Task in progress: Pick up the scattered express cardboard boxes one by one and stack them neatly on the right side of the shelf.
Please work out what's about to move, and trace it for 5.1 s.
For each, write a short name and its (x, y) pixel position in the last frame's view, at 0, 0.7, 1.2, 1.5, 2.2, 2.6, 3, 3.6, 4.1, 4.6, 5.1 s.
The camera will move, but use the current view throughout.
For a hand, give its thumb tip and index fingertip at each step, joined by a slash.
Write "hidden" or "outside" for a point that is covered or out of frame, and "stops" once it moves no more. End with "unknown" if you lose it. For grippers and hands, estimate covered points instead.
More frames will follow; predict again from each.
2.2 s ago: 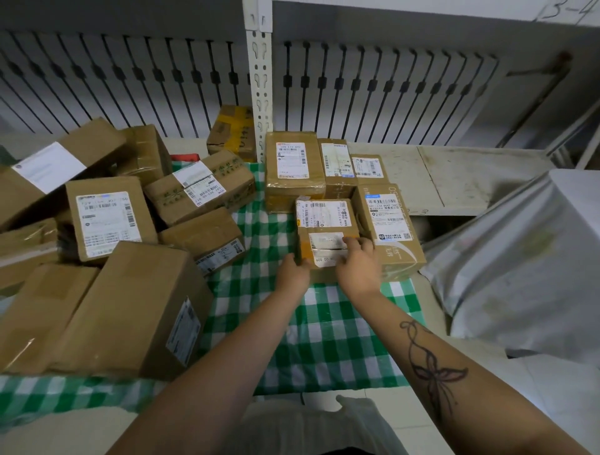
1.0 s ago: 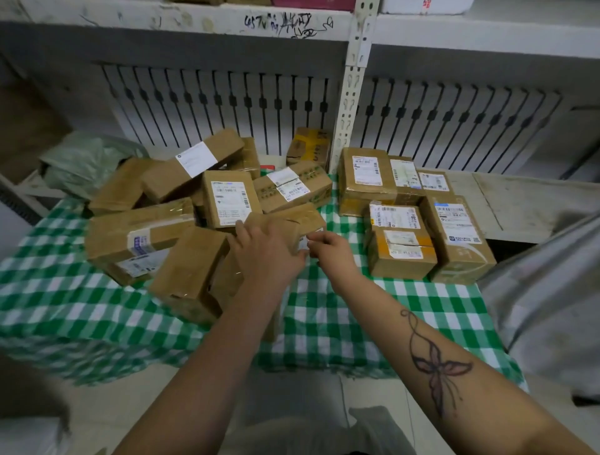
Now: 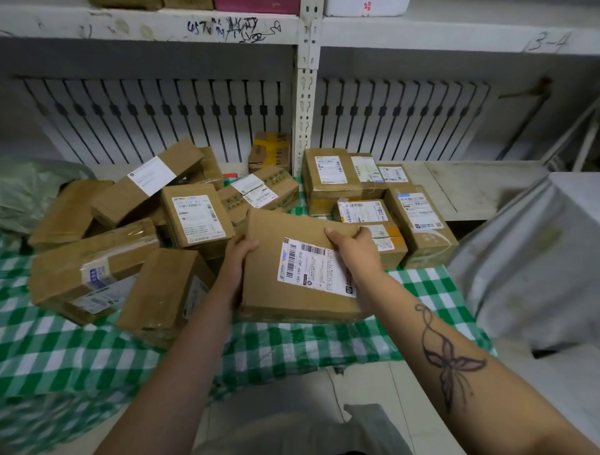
large flat cardboard box: (300, 267) (385, 301) (423, 297) (432, 296) (433, 287) stops
small box with handwritten label: (276, 236) (276, 236) (276, 236) (276, 236) (276, 236) (276, 236) (270, 230) (289, 230) (315, 220) (323, 218) (325, 217)
left hand: (263, 239)/(255, 237) (344, 272)/(357, 282) (380, 269)/(387, 278) (387, 268)/(391, 277) (378, 261)/(366, 259) (334, 243)/(329, 237) (288, 238)/(278, 213) (296, 234)/(274, 205) (309, 220)/(300, 222) (322, 232)/(316, 227) (318, 227)/(293, 226)
right hand: (328, 225)/(351, 230) (419, 253)/(423, 252) (469, 258)/(457, 253) (475, 259)/(466, 257) (444, 236)/(449, 224) (365, 231)/(359, 228) (302, 248)/(302, 247) (304, 237)/(316, 230) (331, 232)/(331, 230) (341, 230)/(346, 223) (336, 228)/(338, 215)

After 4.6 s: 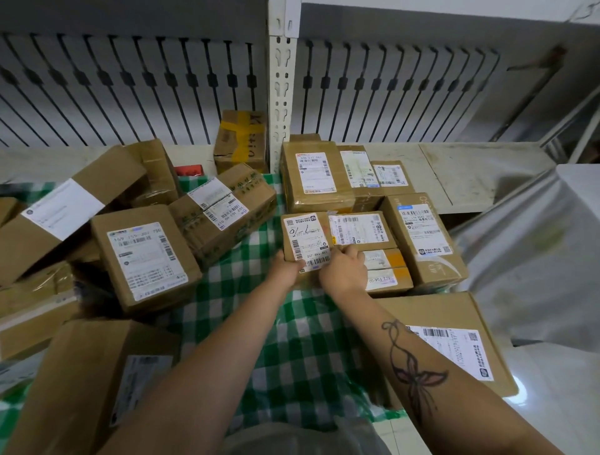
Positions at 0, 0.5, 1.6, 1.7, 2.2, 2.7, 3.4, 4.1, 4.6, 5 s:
medium box with long white label: (98, 385) (98, 385) (95, 380) (95, 382) (126, 377) (198, 362) (261, 337) (309, 353) (325, 354) (328, 361)
left hand: (305, 262)/(298, 251) (300, 259)/(269, 253) (139, 334)/(114, 314) (129, 336)/(84, 317) (123, 359)/(52, 331) (149, 347)/(129, 322) (213, 311)/(195, 303) (285, 323)/(282, 329) (304, 321)/(303, 327) (285, 309)/(273, 315)
right hand: (329, 262)/(335, 249) (323, 262)/(325, 241) (170, 326)/(162, 321) (158, 328)/(151, 325) (149, 330)/(146, 323) (168, 302)/(182, 326) (261, 274)/(254, 291) (320, 303)/(312, 297) (338, 300)/(326, 298) (323, 294)/(318, 293)

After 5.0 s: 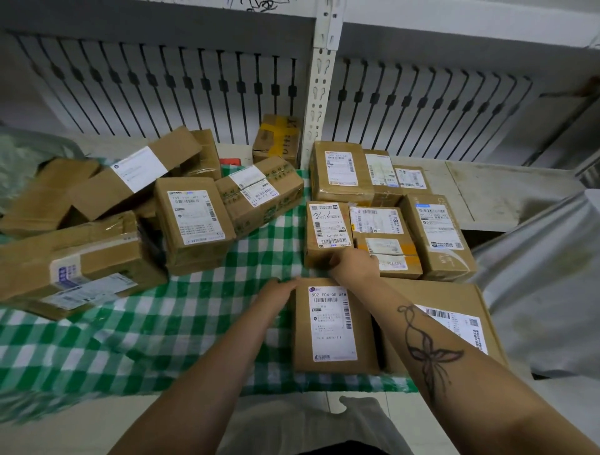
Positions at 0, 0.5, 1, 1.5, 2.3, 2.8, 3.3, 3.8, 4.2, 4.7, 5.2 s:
small box with large printed label: (194, 216) (194, 216) (196, 221) (239, 237) (257, 294) (261, 322) stops
left hand: (301, 273)/(289, 282) (223, 235)/(224, 252) (192, 241)/(177, 256) (219, 262)/(227, 262) (247, 278)/(237, 258) (246, 310)/(239, 282) (240, 284)/(238, 272) (236, 257)/(237, 251) (231, 229)/(228, 224) (218, 192)/(210, 184) (217, 195)/(201, 183)
right hand: (335, 266)/(331, 266) (261, 249)/(258, 251) (238, 241)/(243, 236) (249, 212)/(267, 211) (265, 255)/(273, 242) (271, 284)/(270, 273) (275, 273)/(270, 266) (272, 254)/(270, 251) (268, 231)/(265, 229) (250, 206)/(250, 207) (248, 199)/(255, 198)

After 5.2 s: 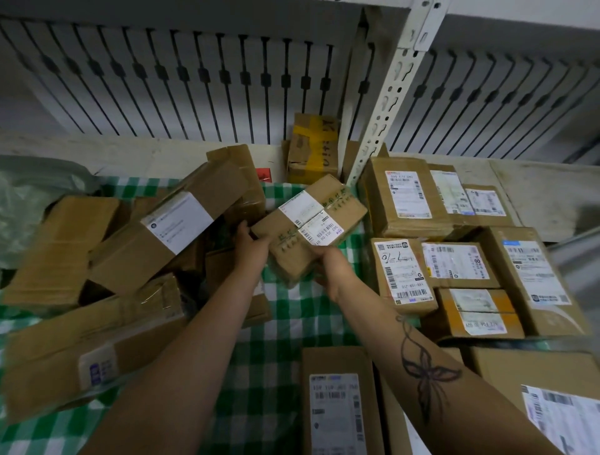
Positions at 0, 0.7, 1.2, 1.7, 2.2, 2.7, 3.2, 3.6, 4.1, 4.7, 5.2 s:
box with green-printed tape: (309, 225) (321, 234) (336, 276) stops
small box with wraparound label: (230, 281) (230, 281) (230, 281) (230, 281) (230, 281) (237, 297) (239, 296) (270, 281) (265, 282) (284, 249) (305, 238)
left hand: (267, 236)/(245, 218) (298, 241)/(284, 249) (325, 293)/(303, 277) (331, 297)/(310, 280) (317, 273)/(287, 258) (251, 270)/(252, 268) (237, 307)/(239, 299) (245, 287)/(226, 273) (238, 272)/(226, 251) (253, 251)/(239, 230) (304, 263)/(240, 237)
right hand: (312, 248)/(314, 241) (336, 269)/(346, 251) (365, 295)/(367, 285) (376, 290)/(374, 287) (348, 270)/(352, 256) (276, 271)/(276, 268) (246, 314)/(249, 307) (263, 293)/(270, 285) (271, 275)/(265, 280) (287, 247)/(281, 255) (304, 256)/(306, 258)

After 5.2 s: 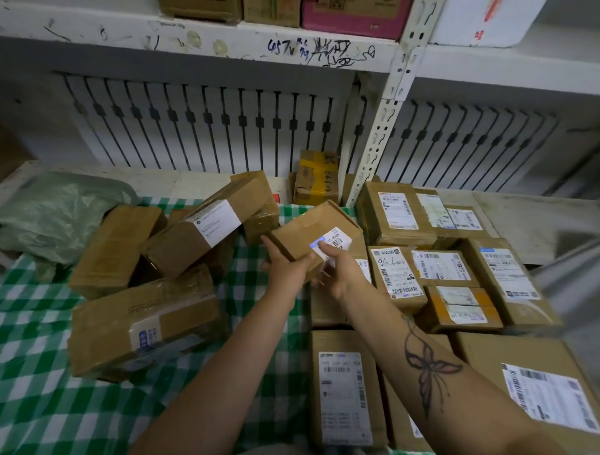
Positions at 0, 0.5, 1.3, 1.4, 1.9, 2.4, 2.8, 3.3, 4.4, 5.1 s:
small box with wraparound label: (314, 237) (330, 230) (332, 208) (332, 212) (336, 220) stops
long narrow cardboard box: (210, 224) (210, 224) (210, 224) (210, 224) (210, 224) (210, 224) (213, 225) (210, 222) (272, 270) (271, 341)
left hand: (314, 253)/(263, 234) (302, 223)/(294, 226) (317, 213)/(312, 206) (317, 216)/(314, 210) (317, 220)/(311, 220) (283, 224)/(287, 225) (242, 213)/(253, 219) (185, 216)/(206, 219) (243, 298)/(254, 299) (191, 382)/(170, 378)
right hand: (315, 248)/(316, 250) (360, 233)/(364, 233) (353, 221)/(357, 215) (351, 224)/(356, 220) (346, 227)/(354, 220) (306, 226)/(305, 222) (267, 228)/(265, 225) (249, 236)/(251, 227) (341, 243)/(336, 252) (340, 325)/(344, 303)

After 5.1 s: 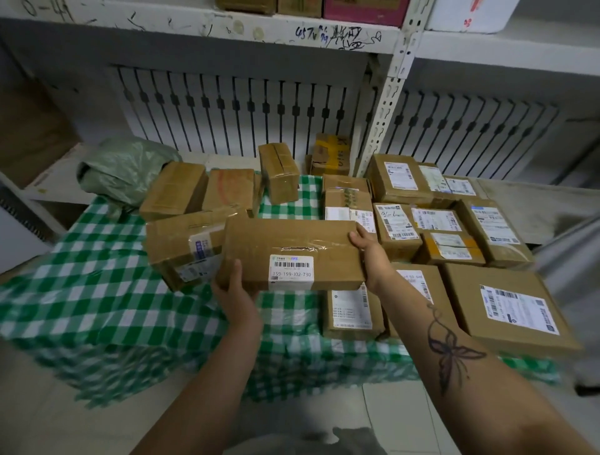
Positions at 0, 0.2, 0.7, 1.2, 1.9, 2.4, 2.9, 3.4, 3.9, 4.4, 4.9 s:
long narrow cardboard box: (292, 254) (276, 275) (262, 299) (266, 309) (269, 313) stops
taped box with purple sticker: (192, 246) (192, 246) (192, 246) (192, 246) (192, 246) (207, 244) (219, 243) (256, 210) (278, 236) (278, 247) (280, 252)
left hand: (238, 261)/(220, 268) (212, 276)/(207, 287) (197, 296)/(199, 303) (204, 302)/(214, 312) (215, 278)/(206, 278) (160, 262)/(144, 268) (159, 241)/(158, 246) (197, 195)/(196, 194) (232, 219)/(225, 215) (237, 225)/(236, 233) (245, 228)/(239, 241)
right hand: (347, 234)/(350, 225) (329, 244)/(326, 244) (315, 274)/(316, 267) (312, 293)/(311, 285) (282, 265)/(281, 259) (243, 237)/(260, 223) (243, 229)/(258, 229) (303, 191)/(306, 202) (309, 207)/(319, 212) (312, 224)/(312, 230) (309, 226)/(314, 232)

